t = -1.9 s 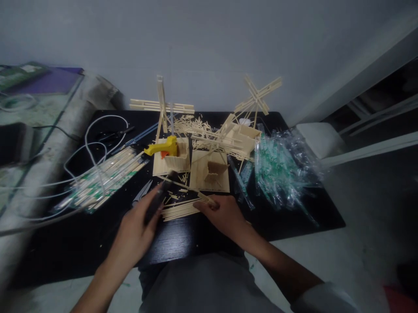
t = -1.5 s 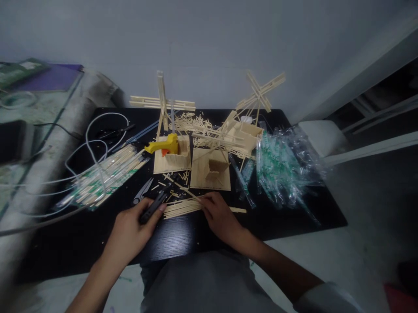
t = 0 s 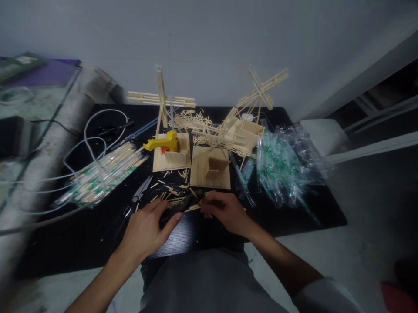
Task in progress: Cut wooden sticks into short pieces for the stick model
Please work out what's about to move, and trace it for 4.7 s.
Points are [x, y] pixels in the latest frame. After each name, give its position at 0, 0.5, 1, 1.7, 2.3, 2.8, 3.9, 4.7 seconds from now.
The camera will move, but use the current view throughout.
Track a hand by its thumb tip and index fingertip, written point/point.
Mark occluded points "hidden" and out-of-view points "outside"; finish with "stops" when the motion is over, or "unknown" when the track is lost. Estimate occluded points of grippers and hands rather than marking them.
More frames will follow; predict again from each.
black cutting pliers: [178, 208] [178, 208] [182, 212] [168, 198] [162, 214] stops
flat wooden measuring stick: [235, 209] [235, 209] [235, 209] [235, 209] [235, 209] [235, 209] [235, 209] [210, 204]
thin wooden stick: [199, 199] [200, 203] [207, 217] [199, 202] [209, 204] [226, 172] hidden hidden
left hand: [178, 211]/[170, 212] [179, 211]/[174, 212] [184, 215]/[180, 213] [158, 214]/[162, 235] [154, 224]/[164, 241] [156, 223]/[166, 238] [158, 221]/[167, 237] [155, 218]/[167, 234]
right hand: [199, 207]/[203, 210] [198, 211]/[200, 200] [201, 212]/[194, 201] [193, 199]/[189, 183] [203, 196]/[208, 190] [226, 172]/[225, 172] [214, 189]/[214, 182] [204, 202]/[205, 200]

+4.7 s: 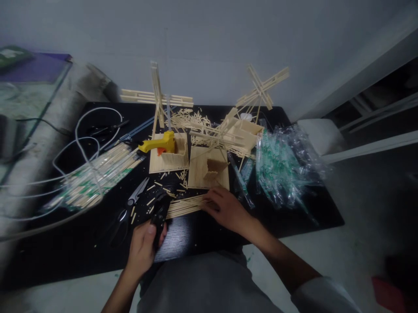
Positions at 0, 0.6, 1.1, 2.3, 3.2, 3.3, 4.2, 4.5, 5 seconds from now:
black cutting pliers: [160, 215] [153, 219] [160, 217] hidden [139, 204] [143, 207] [176, 207] [180, 207] [184, 209]
flat wooden measuring stick: [209, 208] [213, 195] [218, 190] [245, 208] [245, 208] [245, 208] [205, 199] stops
thin wooden stick: hidden hidden hidden [165, 207] [182, 202] [183, 202] [184, 189] stops
left hand: [152, 223]/[164, 238] [160, 225]/[156, 221] [161, 228]/[161, 226] unknown
right hand: [203, 204]/[203, 202] [214, 194]/[209, 192] [218, 191]/[216, 190] [207, 205]/[207, 202] [205, 206]/[203, 200] [207, 204]/[203, 198] stops

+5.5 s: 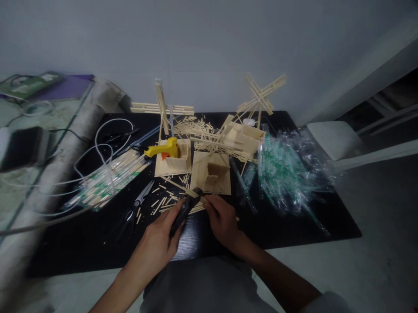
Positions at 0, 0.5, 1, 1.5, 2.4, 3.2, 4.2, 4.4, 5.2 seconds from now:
black cutting pliers: [186, 209] [186, 208] [185, 215] [185, 212] [184, 207] [185, 212] [163, 213] [168, 215] [182, 221]
flat wooden measuring stick: [204, 201] [204, 201] [208, 206] [207, 205] [204, 200] [204, 209] [216, 222] stops
thin wooden stick: [185, 190] [184, 190] [184, 196] [182, 194] [186, 189] [181, 195] [184, 197] [184, 201] [195, 207]
left hand: [180, 222]/[184, 199] [174, 222]/[184, 198] [182, 224]/[185, 200] [182, 224]/[184, 200] [181, 220]/[184, 195] [182, 225]/[188, 201] [168, 216]/[163, 217] [168, 219]/[161, 226] [183, 225]/[179, 219]
right hand: [206, 204]/[200, 201] [205, 203]/[199, 201] [200, 206]/[204, 214] [199, 204]/[210, 218] [198, 200]/[206, 214] [197, 211]/[197, 219] [204, 214]/[198, 210] [207, 211]/[201, 208] [198, 227]/[185, 208]

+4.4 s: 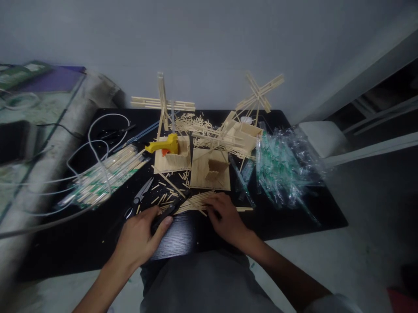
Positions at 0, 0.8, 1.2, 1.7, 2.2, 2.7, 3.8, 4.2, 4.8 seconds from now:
black cutting pliers: [168, 211] [182, 217] [170, 213] [158, 189] [154, 200] [159, 206] [158, 206] [142, 206] [139, 205]
flat wooden measuring stick: [238, 209] [238, 209] [238, 209] [238, 209] [238, 209] [238, 209] [238, 209] [219, 217] [209, 213]
thin wooden stick: [185, 197] [196, 202] [202, 210] [188, 223] [189, 220] [191, 222] [189, 219] [178, 215] hidden
short wooden stick piece: hidden hidden hidden [209, 246] [238, 169] [224, 175] [221, 175] hidden hidden
left hand: [170, 215]/[162, 223] [184, 221]/[179, 215] [177, 214]/[170, 219] [174, 201]/[169, 216] [170, 210]/[168, 220] [174, 214]/[172, 219] [173, 214]/[171, 217] [163, 209]/[162, 217] [161, 207]/[160, 213]
right hand: [208, 206]/[202, 203] [200, 222]/[186, 204] [201, 223]/[189, 203] [198, 252]/[187, 244] [225, 180]/[233, 178] [224, 176]/[221, 177] [222, 178]/[220, 178] [205, 219]/[206, 212] [208, 208]/[208, 217]

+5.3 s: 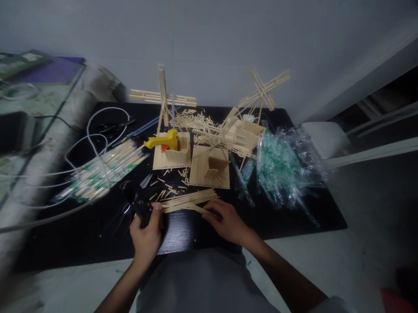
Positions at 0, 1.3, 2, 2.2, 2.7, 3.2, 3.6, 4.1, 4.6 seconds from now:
black cutting pliers: [138, 203] [161, 194] [159, 190] [166, 203] [179, 205] [182, 202] [183, 201] [184, 201] [168, 195]
flat wooden measuring stick: [208, 213] [206, 211] [199, 202] [204, 196] [202, 196] [201, 194] [201, 193] [203, 195] [206, 194]
left hand: [159, 204]/[159, 209] [174, 203]/[169, 215] [170, 202]/[169, 206] [170, 213]/[169, 203] [178, 215]/[181, 192] [175, 214]/[183, 191] [169, 214]/[180, 192] [177, 213]/[183, 191] [167, 204]/[170, 182]
right hand: [203, 214]/[203, 215] [197, 214]/[199, 213] [198, 207]/[199, 207] [204, 200]/[200, 200] [200, 202]/[197, 203] [202, 197]/[203, 209] [201, 197]/[202, 210] [192, 199]/[194, 201] [191, 196]/[207, 206]

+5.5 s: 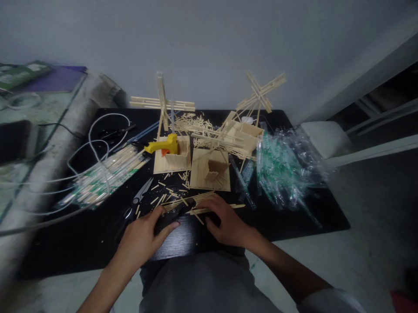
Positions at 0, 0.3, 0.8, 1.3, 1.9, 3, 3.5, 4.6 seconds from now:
black cutting pliers: [170, 215] [177, 212] [178, 211] [179, 214] [178, 214] [168, 210] [164, 207] [161, 209]
thin wooden stick: [194, 212] [195, 210] [194, 207] [198, 216] [202, 219] [217, 207] [202, 205] hidden
left hand: [173, 220]/[168, 212] [174, 218]/[171, 215] [173, 215]/[169, 220] [174, 218]/[173, 218] [176, 218]/[174, 220] [161, 215]/[171, 233] [153, 214]/[170, 230] [152, 215]/[169, 229]
right hand: [207, 219]/[196, 210] [194, 216]/[194, 216] [195, 212]/[194, 214] [195, 217]/[199, 222] [195, 222]/[195, 201] [210, 196]/[208, 191] [195, 196]/[195, 186] [214, 197]/[212, 197]

